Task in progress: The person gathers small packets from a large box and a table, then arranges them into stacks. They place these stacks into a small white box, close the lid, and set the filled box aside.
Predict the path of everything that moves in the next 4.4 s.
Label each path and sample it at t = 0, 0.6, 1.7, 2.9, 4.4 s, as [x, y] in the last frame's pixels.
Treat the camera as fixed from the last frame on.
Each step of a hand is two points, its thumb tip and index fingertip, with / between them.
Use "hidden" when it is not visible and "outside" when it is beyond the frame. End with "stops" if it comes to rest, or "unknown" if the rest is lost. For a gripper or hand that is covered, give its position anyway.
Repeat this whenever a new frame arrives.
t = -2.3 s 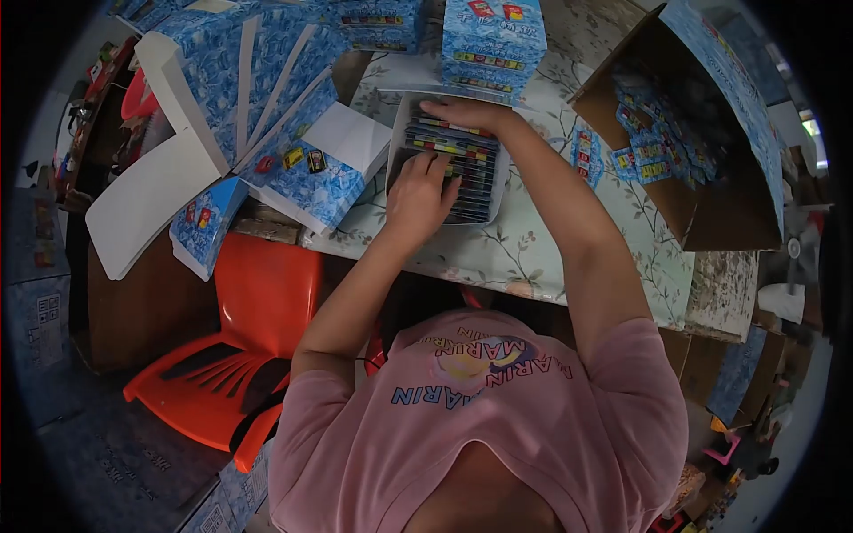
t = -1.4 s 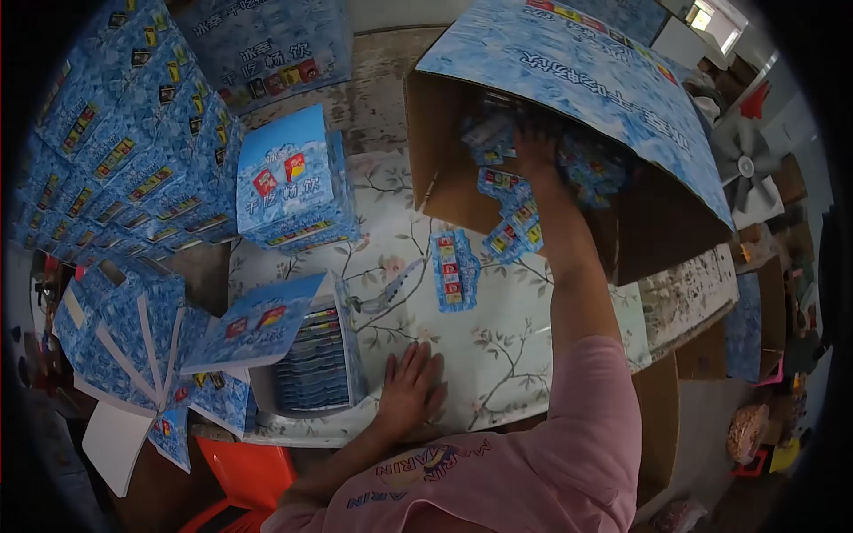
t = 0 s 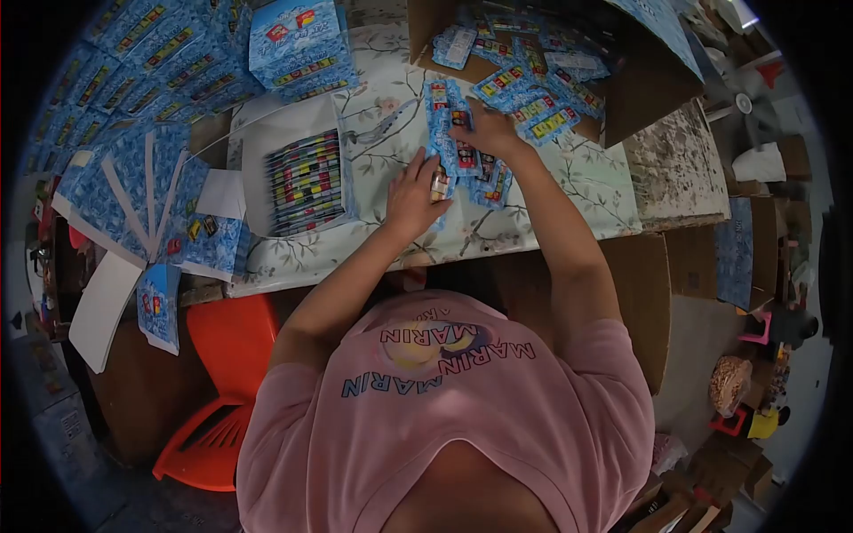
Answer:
stack of blue packets: [460, 167] [446, 185] [441, 193] [484, 204] [432, 202]
left hand: [446, 204]/[434, 159] [394, 205]/[395, 201] [414, 196]/[409, 186] [448, 228]/[453, 188] [418, 231]/[384, 181]
right hand: [466, 128]/[473, 98] [481, 130]/[495, 117] [477, 168]/[480, 161] [508, 192]/[519, 181] [446, 211]/[444, 174]

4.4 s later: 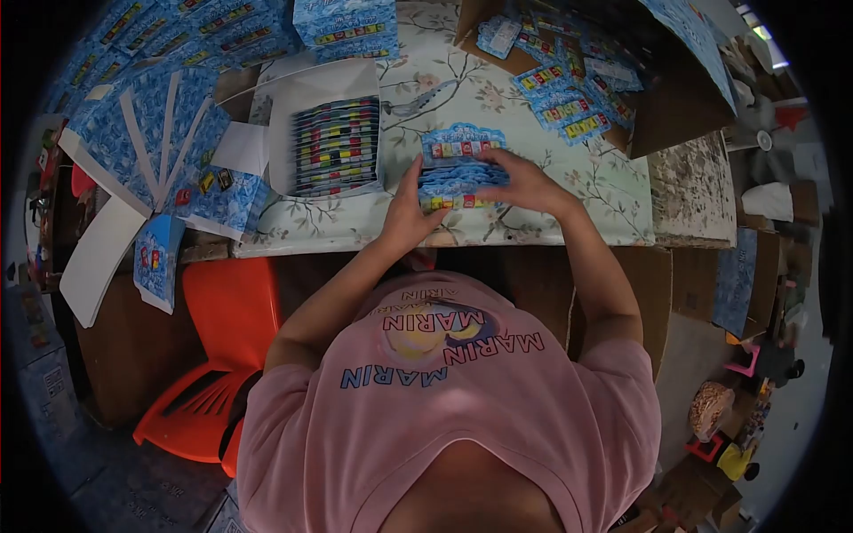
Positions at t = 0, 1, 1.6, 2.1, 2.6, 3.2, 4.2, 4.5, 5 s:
small blue and white display box: [328, 137] [329, 133] [338, 140] [338, 131] [366, 147] [365, 152] [367, 145] stops
stack of blue packets: [461, 184] [484, 162] [375, 73] [324, 93] [324, 93] hidden hidden hidden hidden
left hand: [446, 210]/[419, 155] [299, 74]/[284, 73] [283, 60]/[296, 72] [277, 69]/[293, 75] [302, 84]/[307, 94] [366, 130]/[347, 96] [315, 85]/[327, 87] [335, 135]/[307, 121] [308, 103]/[302, 85]
right hand: [479, 193]/[480, 157] [504, 189]/[511, 136] [380, 106]/[392, 60] [362, 101]/[387, 92] [380, 92]/[396, 94] [495, 85]/[501, 73] [373, 94]/[387, 92] [380, 149]/[396, 118] [388, 80]/[376, 74]

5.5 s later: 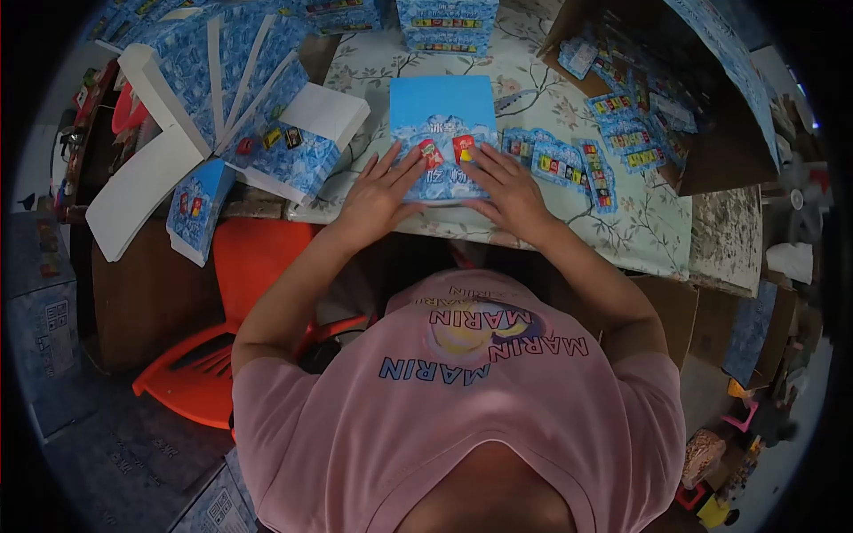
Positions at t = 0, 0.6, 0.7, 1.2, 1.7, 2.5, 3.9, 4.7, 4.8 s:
small blue and white display box: [443, 137] [442, 137] [444, 138] outside outside stops
small blue and white display box: hidden hidden hidden hidden hidden [431, 128] [415, 103] stops
stack of blue packets: hidden hidden hidden hidden hidden [554, 163] [590, 207] [589, 192] [590, 194]
left hand: [419, 206]/[425, 161] [412, 210]/[423, 174] [407, 190]/[381, 154] outside [179, 85]/[149, 87] [397, 169]/[414, 168] [564, 189]/[567, 178] stops
right hand: [471, 204]/[465, 164] [481, 205]/[471, 179] [486, 183]/[489, 149] outside [555, 95]/[539, 98] [591, 184]/[605, 178] [607, 156]/[605, 155] [670, 75]/[680, 63] [670, 69]/[679, 58]

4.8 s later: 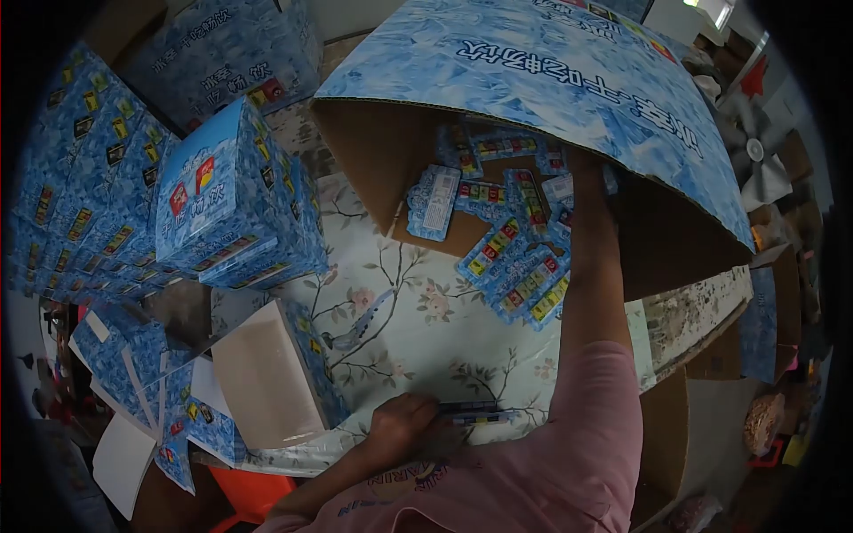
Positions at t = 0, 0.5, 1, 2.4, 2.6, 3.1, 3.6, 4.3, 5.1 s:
stack of blue packets: [473, 413] [468, 415] [444, 429] [438, 433] [424, 440] [432, 423] [428, 435] [439, 412] [409, 401]
left hand: [441, 423]/[433, 413] [434, 425]/[430, 417] [406, 443]/[405, 434] [404, 456]/[400, 418] [406, 449]/[383, 425] [410, 442]/[387, 402] [397, 449]/[392, 436] [413, 442]/[403, 393] [315, 466]/[260, 444]
right hand: [561, 123]/[565, 100] [513, 308]/[491, 287] [451, 377]/[447, 349] [415, 390]/[414, 376] [409, 439]/[415, 415] [406, 352]/[436, 323] [400, 401]/[406, 386] [423, 379]/[427, 362] [413, 451]/[424, 391]

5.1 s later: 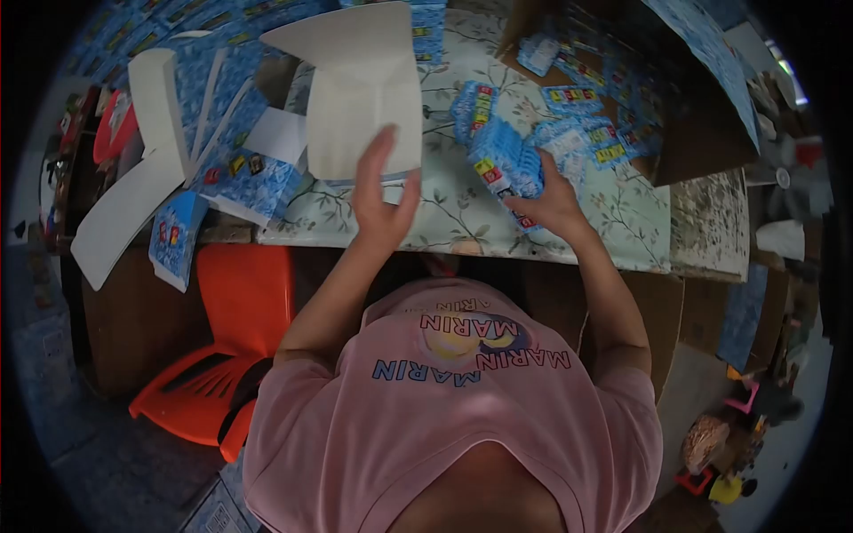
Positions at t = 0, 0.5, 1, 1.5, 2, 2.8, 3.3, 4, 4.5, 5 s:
stack of blue packets: [507, 163] [360, 153] [380, 158] [371, 155] stops
stack of blue packets: hidden hidden hidden hidden hidden hidden [512, 198] [537, 214] [549, 189] [531, 203]
left hand: [420, 177]/[381, 127] [311, 145]/[331, 154] [310, 144]/[317, 135] [486, 128]/[468, 98] [484, 130]/[476, 108] [466, 181]/[451, 156] [486, 194]/[487, 181] [515, 216]/[531, 197] [526, 198]/[544, 172] [504, 216]/[533, 169]
right hand: [508, 199]/[529, 149] [387, 175]/[365, 124] [343, 141]/[359, 129] [560, 66]/[575, 59] [532, 63]/[541, 48] [606, 156]/[611, 141] [563, 143]/[569, 129] [557, 197]/[563, 170] [612, 133]/[633, 128] [550, 147]/[555, 122]

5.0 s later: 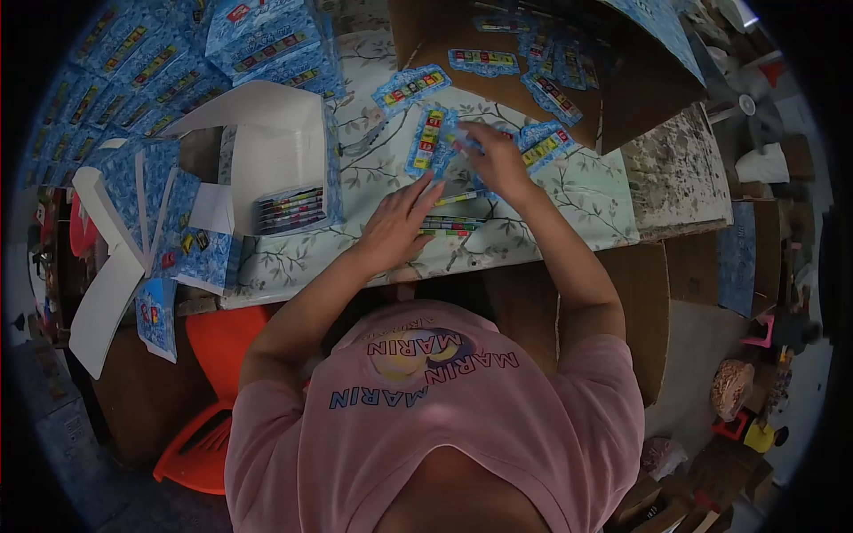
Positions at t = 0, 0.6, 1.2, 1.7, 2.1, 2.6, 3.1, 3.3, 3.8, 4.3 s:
stack of blue packets: [449, 217] [432, 210] [427, 199] [433, 198] [432, 201] [432, 200] [436, 195] [428, 198] [419, 175] [241, 142]
left hand: [428, 236]/[440, 183] [416, 232]/[415, 190] [411, 228]/[405, 183] [412, 224]/[407, 185] [414, 226]/[408, 186] [409, 228]/[400, 182] [418, 225]/[420, 176] [408, 225]/[393, 169] [413, 210]/[391, 157] [246, 209]/[244, 197]
right hand: [462, 151]/[460, 124] [409, 116]/[415, 111] [407, 120]/[416, 112] [476, 165]/[505, 155] [437, 140]/[462, 121] [484, 168]/[479, 151] [480, 162]/[476, 152] [458, 182]/[454, 172] [449, 205]/[451, 154] [274, 172]/[286, 105]

